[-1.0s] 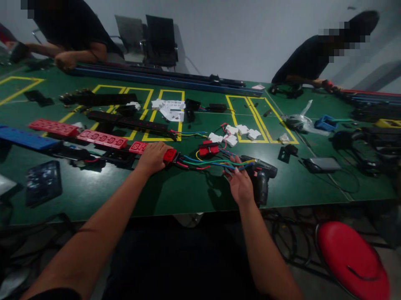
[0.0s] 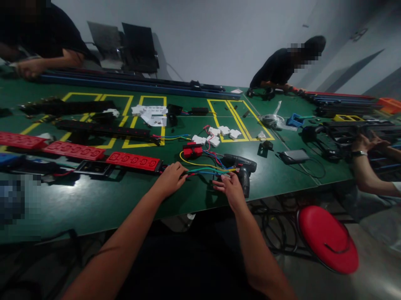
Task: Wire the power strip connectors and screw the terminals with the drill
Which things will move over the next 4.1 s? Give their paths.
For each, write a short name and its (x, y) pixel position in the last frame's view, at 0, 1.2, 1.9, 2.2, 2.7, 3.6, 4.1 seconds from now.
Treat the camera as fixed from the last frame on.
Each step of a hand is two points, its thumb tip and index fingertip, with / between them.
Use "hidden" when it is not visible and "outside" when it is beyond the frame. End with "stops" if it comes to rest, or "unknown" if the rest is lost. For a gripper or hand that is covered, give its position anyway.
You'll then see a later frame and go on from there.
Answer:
red and black connector module: (192, 151) (187, 146) (177, 155) (176, 155) (178, 152) (172, 147) (169, 147)
bundle of multicolored wires: (204, 169) (201, 172) (197, 168) (198, 164) (199, 166) (187, 160) (187, 160)
left hand: (185, 175)/(188, 171) (189, 153)/(182, 139) (176, 160)/(175, 149) (194, 174)/(195, 165) (186, 166)/(191, 154) (173, 150)/(171, 143) (165, 155)/(164, 144)
right hand: (220, 174)/(223, 172) (225, 173)/(228, 169) (219, 161)/(222, 158) (215, 160)/(217, 152) (212, 164)/(217, 160) (213, 169)/(215, 161) (210, 170)/(210, 165)

